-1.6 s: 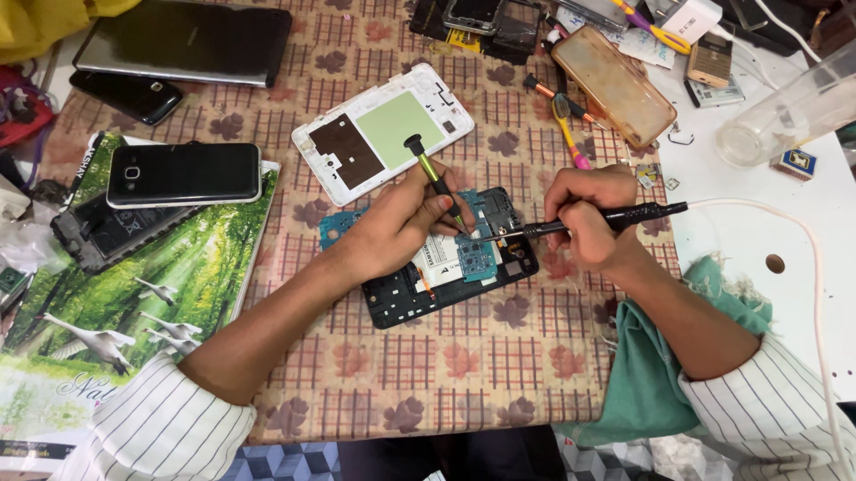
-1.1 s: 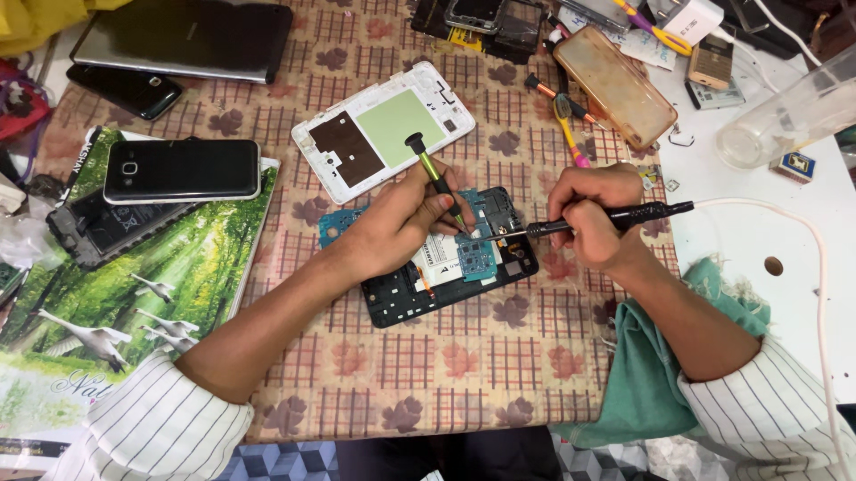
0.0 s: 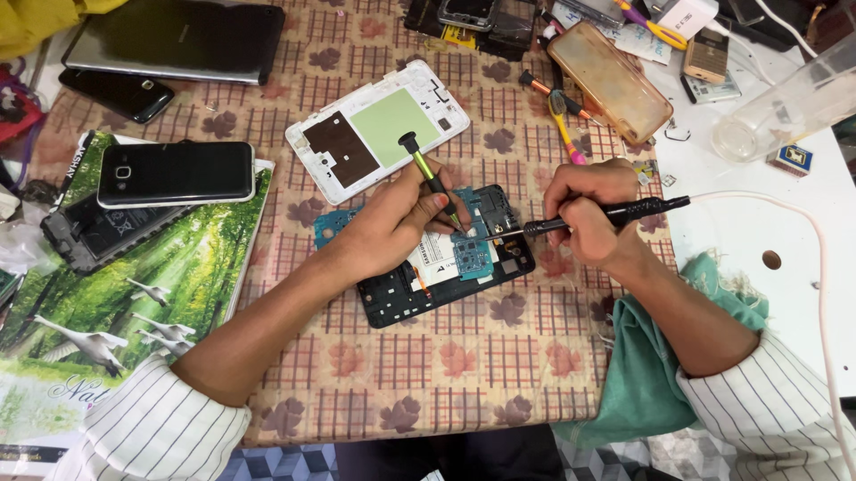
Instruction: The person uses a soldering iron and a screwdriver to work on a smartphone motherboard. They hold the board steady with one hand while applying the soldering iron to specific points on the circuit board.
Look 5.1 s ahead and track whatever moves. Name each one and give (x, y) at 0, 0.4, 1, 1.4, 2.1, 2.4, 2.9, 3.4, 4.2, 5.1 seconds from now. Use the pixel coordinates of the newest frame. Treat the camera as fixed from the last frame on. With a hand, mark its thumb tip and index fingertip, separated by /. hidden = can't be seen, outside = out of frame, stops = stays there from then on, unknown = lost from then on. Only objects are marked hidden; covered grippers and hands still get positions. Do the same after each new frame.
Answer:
black soldering iron: (580, 219) (581, 218) (579, 220) (581, 219) (581, 216) (582, 213) (584, 244) (583, 256) (581, 265) (581, 266)
right hand: (575, 203)/(561, 219) (573, 201)/(561, 218) (575, 204)/(562, 219) (575, 202)/(561, 217) (576, 200)/(562, 219) (571, 198)/(556, 216) (572, 229)/(561, 244) (568, 240)/(549, 253) stops

